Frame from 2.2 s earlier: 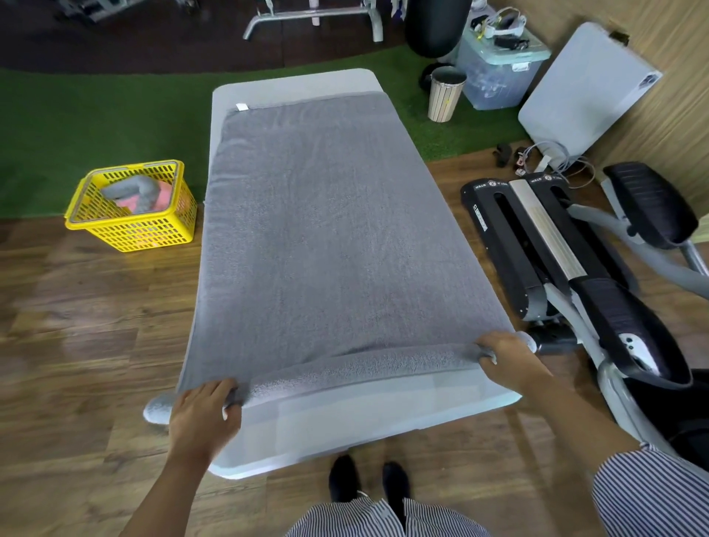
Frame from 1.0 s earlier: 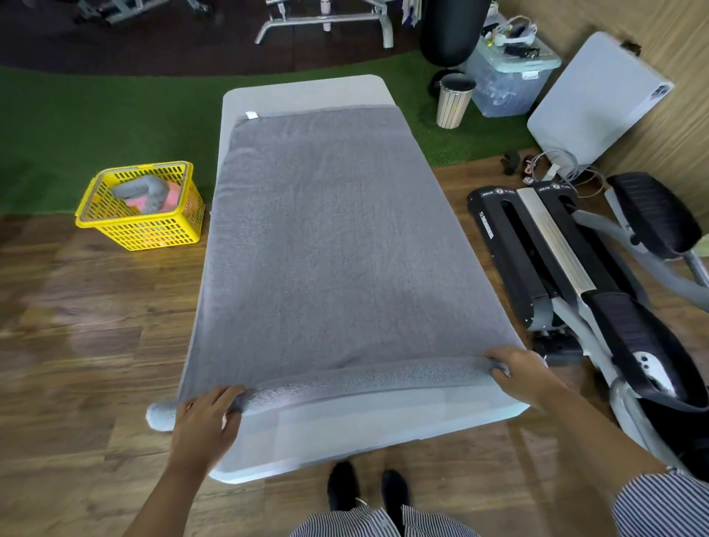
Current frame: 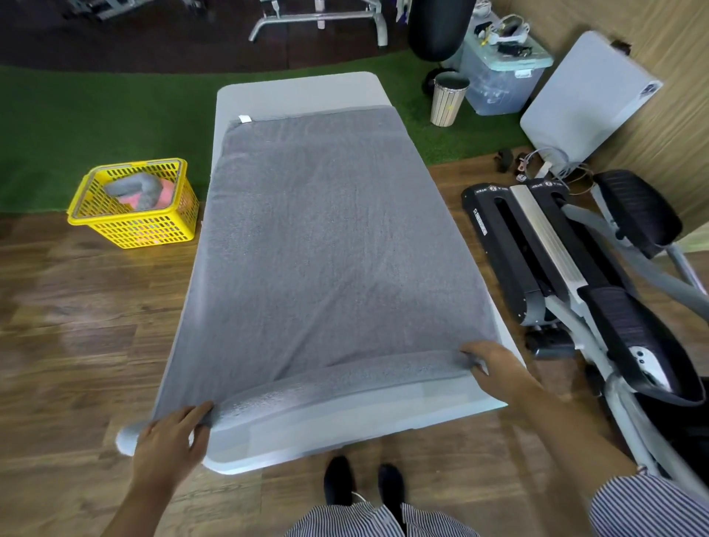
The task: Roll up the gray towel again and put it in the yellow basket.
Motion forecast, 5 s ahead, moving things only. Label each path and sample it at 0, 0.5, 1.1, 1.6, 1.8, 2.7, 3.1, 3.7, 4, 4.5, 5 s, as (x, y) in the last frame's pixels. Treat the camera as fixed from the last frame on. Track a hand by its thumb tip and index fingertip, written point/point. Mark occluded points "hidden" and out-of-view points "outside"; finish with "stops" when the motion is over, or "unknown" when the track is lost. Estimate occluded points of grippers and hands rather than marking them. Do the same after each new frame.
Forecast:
large gray towel: (321, 264) (330, 258) (334, 259) (340, 266) (338, 271) (318, 263) (323, 263) (324, 266) (324, 270) stops
left hand: (202, 426)/(207, 414) (225, 417)/(222, 396) (234, 408)/(237, 391) (244, 418)/(252, 398) (233, 424)/(238, 401) (151, 417)/(145, 416) (147, 424)/(144, 417) (174, 410)/(172, 417) (157, 428)/(161, 443) (160, 419)/(160, 430) (163, 422)/(159, 433)
right hand: (477, 365)/(461, 350) (491, 372)/(478, 347) (488, 373)/(475, 350) (393, 402)/(389, 371) (320, 423)/(314, 390) (264, 438)/(257, 410) (231, 425)/(225, 421) (235, 425)/(222, 423) (230, 426)/(228, 424) (223, 419)/(240, 419) (241, 417)/(252, 412)

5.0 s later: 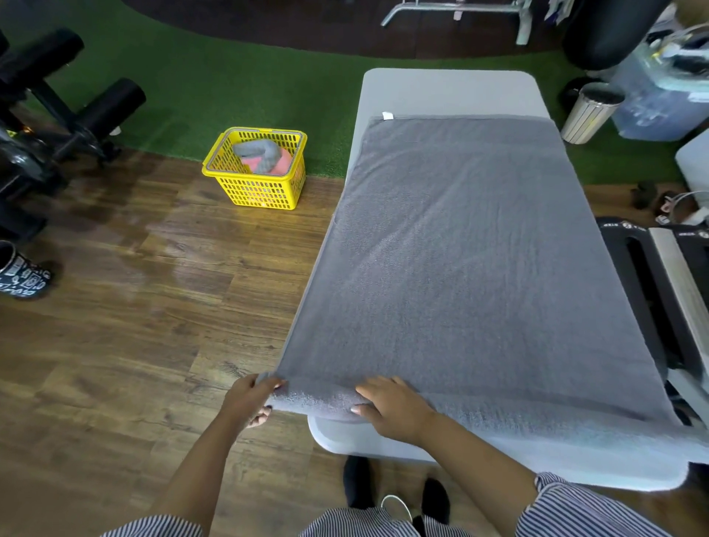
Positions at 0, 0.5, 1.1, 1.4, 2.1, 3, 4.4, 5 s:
large gray towel: (468, 282) (471, 283) (478, 285) (475, 281) (472, 284) (477, 285) stops
left hand: (282, 380)/(276, 389) (303, 412)/(306, 383) (310, 388)/(315, 370) (321, 395)/(327, 377) (334, 398)/(336, 386) (317, 390)/(318, 378) (347, 383)/(350, 367) (355, 385)/(350, 361)
right hand: (358, 402)/(365, 400) (359, 400)/(359, 382) (416, 410)/(417, 397) (430, 393)/(427, 391) (634, 451)/(630, 432) (632, 438)/(621, 417) (638, 429)/(626, 405) (626, 422)/(620, 386)

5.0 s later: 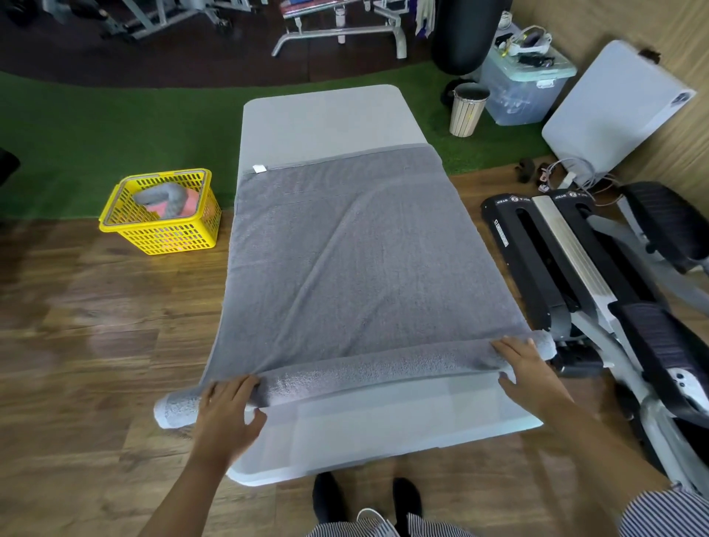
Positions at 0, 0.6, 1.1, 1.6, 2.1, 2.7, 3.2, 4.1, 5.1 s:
large gray towel: (360, 282) (358, 282) (359, 289) (359, 289) (359, 287) (356, 291) (358, 307) (360, 301) (364, 306)
left hand: (258, 411)/(255, 388) (270, 397)/(268, 376) (269, 394)/(270, 377) (276, 397)/(276, 383) (279, 401)/(283, 369) (274, 385)/(268, 366) (259, 390)/(265, 377) (268, 387)/(269, 365) (275, 396)/(283, 368)
right hand: (503, 372)/(495, 342) (503, 362)/(493, 336) (502, 356)/(491, 343) (498, 357)/(497, 359) (493, 360)/(483, 337) (496, 347)/(493, 329) (497, 352)/(493, 347) (493, 349)/(481, 334) (484, 356)/(475, 336)

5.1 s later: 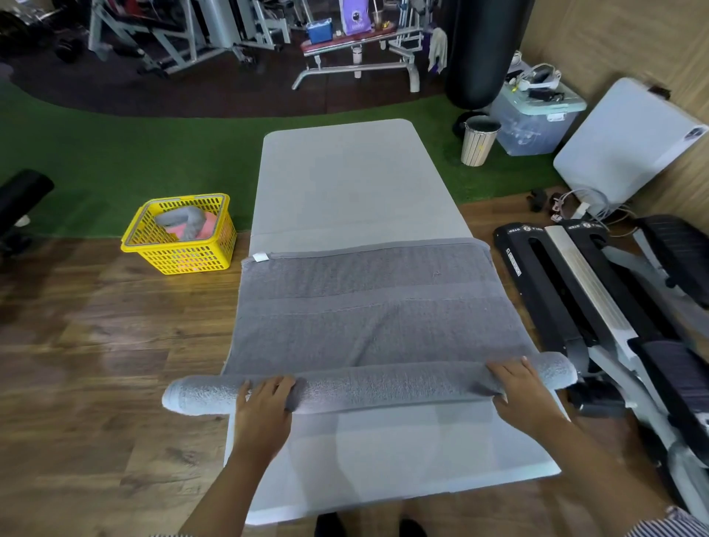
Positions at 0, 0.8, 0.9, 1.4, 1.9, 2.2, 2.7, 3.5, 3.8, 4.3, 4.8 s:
large gray towel: (374, 338) (374, 347) (374, 357) (371, 349) (373, 355) (373, 361) (375, 357) (376, 360) (384, 370) (394, 378) (377, 380)
left hand: (282, 428)/(291, 399) (285, 425)/(288, 394) (282, 415)/(286, 393) (283, 429)/(283, 392) (275, 399)/(270, 383) (272, 417)/(270, 397) (288, 418)/(280, 385) (283, 414)/(285, 373) (305, 418)/(305, 392) (196, 400)/(192, 400) (231, 407)/(224, 413)
right hand: (497, 395)/(487, 373) (498, 394)/(488, 381) (500, 393)/(492, 386) (503, 386)/(490, 356) (502, 377)/(504, 354) (512, 391)/(506, 378) (504, 381)/(492, 354) (491, 376)/(479, 345) (476, 397)/(478, 359) (291, 444)/(294, 401) (278, 445)/(275, 410)

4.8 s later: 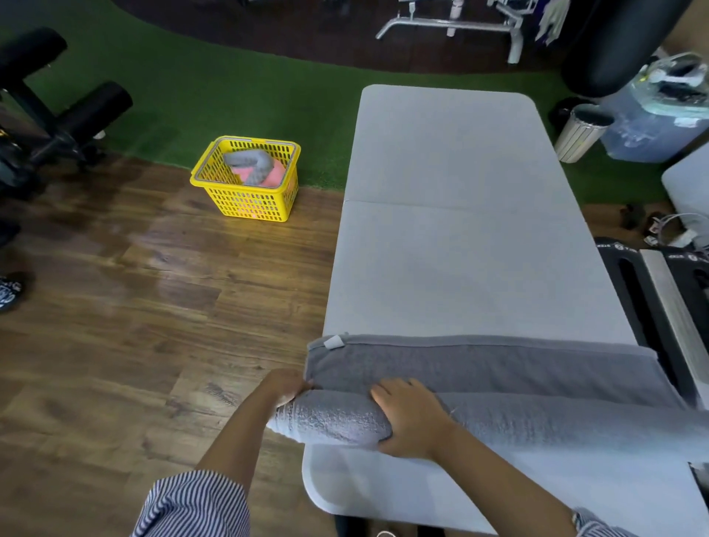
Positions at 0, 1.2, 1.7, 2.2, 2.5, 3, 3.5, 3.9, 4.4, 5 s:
large gray towel: (487, 401) (488, 404) (502, 404) (523, 408) (528, 411) (530, 413) (541, 413) (521, 411) (512, 404) (482, 385)
left hand: (313, 382)/(308, 388) (314, 369)/(307, 367) (325, 371)/(315, 381) (327, 383)/(317, 398) (296, 382)/(297, 398) (299, 400)/(296, 427) (369, 440)/(339, 403) (315, 438)/(312, 398) (308, 436)/(316, 388) (347, 411)/(339, 380)
right hand: (372, 444)/(370, 404) (346, 404)/(339, 401) (367, 414)/(368, 386) (367, 408)/(381, 399) (369, 434)/(367, 377) (379, 440)/(370, 387) (426, 439)/(429, 385) (603, 481)/(605, 420) (629, 443)/(622, 410) (631, 412)/(613, 379)

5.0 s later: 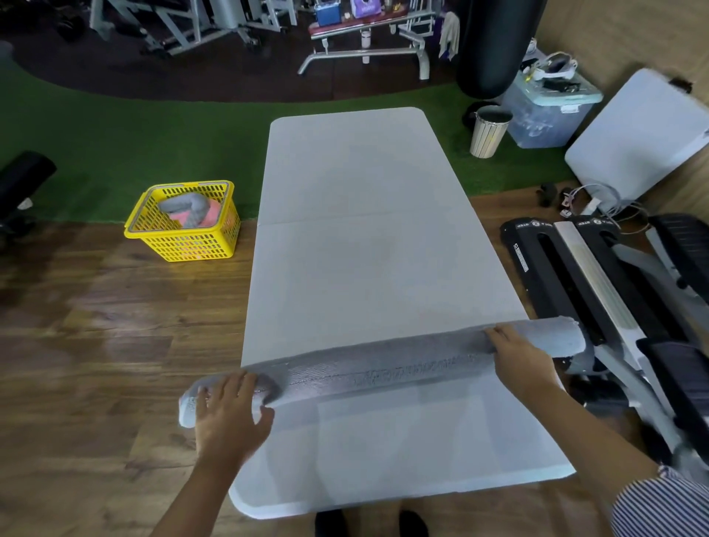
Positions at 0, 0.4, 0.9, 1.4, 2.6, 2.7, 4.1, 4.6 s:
large gray towel: (382, 365) (380, 359) (369, 363) (342, 345) (339, 372) (327, 364) (69, 231) (100, 197)
left hand: (260, 416)/(253, 390) (258, 409)/(267, 367) (252, 364)/(284, 330) (285, 353)/(301, 289) (310, 396)/(311, 334) (301, 391)/(300, 331) (39, 244)/(43, 205) (70, 215)/(83, 200)
right hand: (508, 360)/(493, 336) (479, 337)/(519, 345) (423, 291)/(442, 270) (341, 320)/(318, 296) (357, 384)/(345, 329) (351, 373)/(335, 324) (79, 254)/(106, 224) (97, 204)/(129, 193)

